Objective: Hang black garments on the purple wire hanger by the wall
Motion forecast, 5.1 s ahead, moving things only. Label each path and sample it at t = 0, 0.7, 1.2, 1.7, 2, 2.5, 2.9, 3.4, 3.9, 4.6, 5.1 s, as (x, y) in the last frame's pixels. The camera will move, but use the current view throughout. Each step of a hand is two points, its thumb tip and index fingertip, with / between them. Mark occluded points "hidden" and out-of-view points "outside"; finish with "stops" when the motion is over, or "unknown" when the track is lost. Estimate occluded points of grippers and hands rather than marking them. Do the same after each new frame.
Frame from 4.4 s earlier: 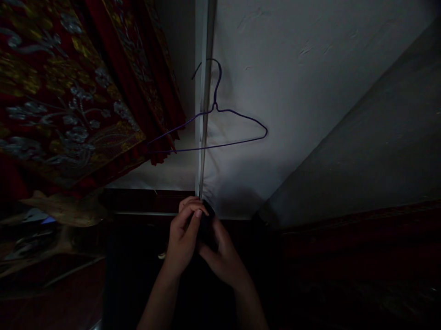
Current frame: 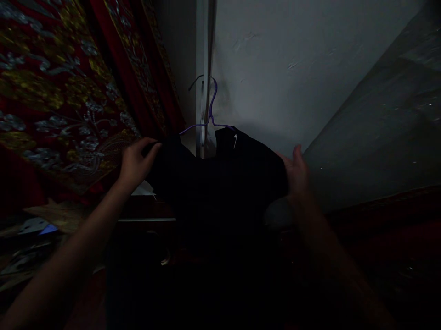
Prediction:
black short-sleeved garment: (217, 211) (194, 256) (182, 245) (210, 210) (213, 212) (203, 207) (200, 207) (202, 204) (204, 208) (189, 194) (203, 227)
purple wire hanger: (210, 130) (190, 184) (154, 179) (203, 122) (202, 133) stops
left hand: (162, 145)/(163, 145) (201, 189)/(207, 188) (153, 172)/(151, 178) (196, 194)/(200, 178) (198, 211)/(197, 212) (203, 229)/(186, 209) (200, 232)/(196, 221) (201, 229)/(200, 220) (194, 189)/(193, 174) (115, 161)/(113, 163) (187, 211)/(188, 211)
right hand: (272, 146)/(260, 152) (212, 265)/(212, 263) (231, 179)/(232, 185) (288, 140)/(275, 139) (283, 155)/(276, 154) (207, 232)/(209, 230) (204, 230)/(206, 239) (211, 190)/(210, 198) (206, 156)/(205, 168) (201, 195)/(205, 205) (208, 228)/(211, 224)

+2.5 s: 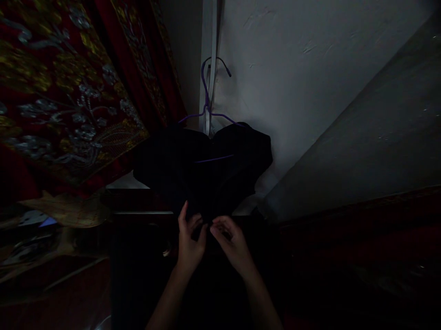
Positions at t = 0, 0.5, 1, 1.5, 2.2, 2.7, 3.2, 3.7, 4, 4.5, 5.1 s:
black short-sleeved garment: (205, 202) (202, 202) (205, 199) (209, 204) (192, 188) (206, 222) (216, 252) (202, 222) (203, 209) (214, 201) (220, 206)
left hand: (205, 223)/(188, 204) (202, 227)/(199, 216) (203, 223)/(202, 215) (197, 184)/(196, 167) (113, 153)/(110, 155) (190, 206)/(191, 206) (203, 232)/(211, 218) (177, 227)/(171, 231) (153, 189)/(149, 191) (170, 151)/(180, 130) (172, 130)/(171, 126)
right hand: (210, 227)/(211, 225) (207, 225)/(209, 233) (215, 184)/(214, 192) (212, 147)/(211, 161) (205, 190)/(208, 199) (211, 223)/(214, 219) (217, 231)/(214, 230) (220, 153)/(222, 162) (233, 157)/(244, 167) (268, 142)/(271, 127) unknown

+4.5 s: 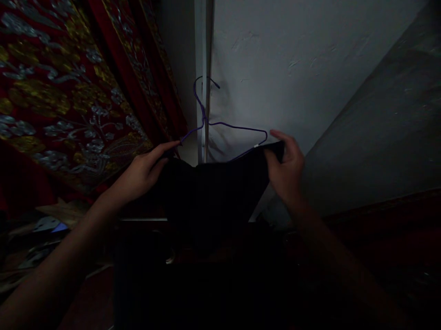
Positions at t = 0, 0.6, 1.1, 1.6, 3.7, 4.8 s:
black short-sleeved garment: (210, 206) (216, 211) (216, 205) (218, 197) (216, 199) (207, 203)
purple wire hanger: (208, 136) (199, 132) (202, 131) (190, 118) (209, 128) (209, 128)
left hand: (169, 160)/(177, 141) (170, 141)/(170, 137) (150, 151)/(152, 150) (169, 130)/(160, 108) unknown

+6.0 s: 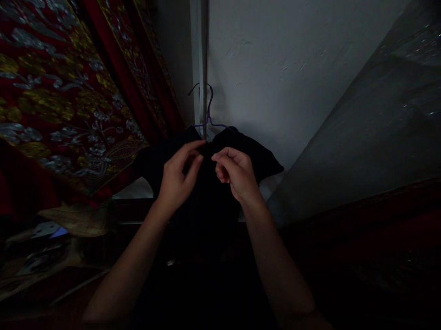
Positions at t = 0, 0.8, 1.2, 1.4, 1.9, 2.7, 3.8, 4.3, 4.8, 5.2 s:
black short-sleeved garment: (207, 197) (201, 191) (211, 222) (210, 235) (209, 217) (201, 207) (223, 203) (221, 198) (210, 217) (176, 249)
purple wire hanger: (208, 128) (208, 128) (208, 128) (208, 128) (208, 128) (219, 138) (206, 129) (207, 128) (159, 154) (156, 205)
left hand: (201, 159)/(205, 146) (153, 189)/(157, 197) (206, 203)/(207, 206) (208, 206)/(211, 203) (186, 222)/(186, 224) (176, 153)/(182, 146) (172, 140)/(176, 140) (158, 147)/(160, 147) (157, 139)/(184, 134) (168, 216)/(174, 224)
right hand: (216, 154)/(218, 161) (214, 206)/(217, 213) (203, 220)/(202, 204) (207, 212)/(203, 207) (227, 163)/(223, 161) (237, 172)/(232, 170) unknown

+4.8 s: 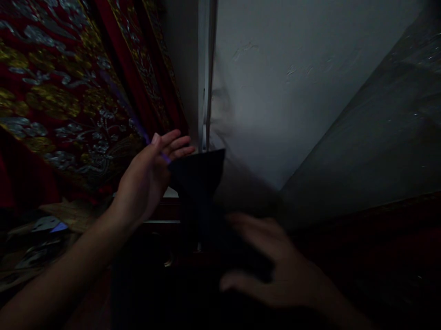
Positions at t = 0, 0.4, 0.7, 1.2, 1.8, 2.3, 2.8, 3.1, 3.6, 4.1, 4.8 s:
black short-sleeved garment: (210, 220) (175, 251) (185, 225) (203, 213) (202, 202) (203, 203) (201, 200) (201, 205) (198, 200) (200, 202) (210, 242)
purple wire hanger: (162, 154) (157, 205) (164, 162) (201, 136) stops
left hand: (160, 139)/(188, 135) (168, 218)/(174, 225) (150, 146)/(147, 140) (195, 197)/(197, 190) (202, 224)/(188, 210) (201, 229)/(194, 213) (203, 211)/(205, 198) (203, 155)/(207, 156) (191, 150)/(190, 152) (155, 203)/(159, 209) (208, 217)/(210, 207)

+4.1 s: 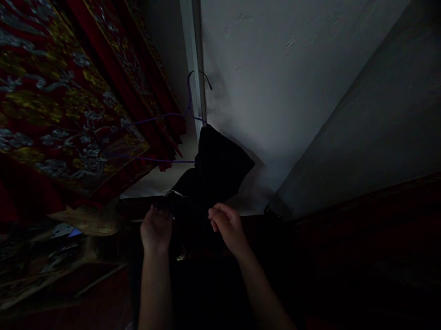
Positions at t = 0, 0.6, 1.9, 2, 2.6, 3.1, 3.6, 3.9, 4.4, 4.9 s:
black short-sleeved garment: (203, 197) (216, 238) (206, 203) (206, 203) (210, 197) (226, 197) (218, 199) (220, 183) (187, 229) (169, 260)
purple wire hanger: (183, 131) (183, 131) (183, 131) (183, 131) (198, 126) (198, 124) (192, 122) (179, 110) (138, 163) (174, 203)
left hand: (159, 203)/(163, 208) (212, 212)/(214, 202) (164, 188)/(156, 191) (163, 186)/(154, 191) (167, 149)/(172, 144) (163, 142)/(162, 140) (161, 139)/(160, 142) (162, 130)/(156, 144) (159, 140)/(163, 154) (228, 171)/(237, 183)
right hand: (209, 209)/(212, 220) (217, 216)/(210, 218) (229, 160)/(238, 169) (229, 160)/(238, 169) (255, 140)/(260, 121) (268, 115)/(256, 130) (302, 115)/(267, 125) (302, 97)/(254, 115) (228, 227)/(211, 213) (207, 184)/(210, 155)

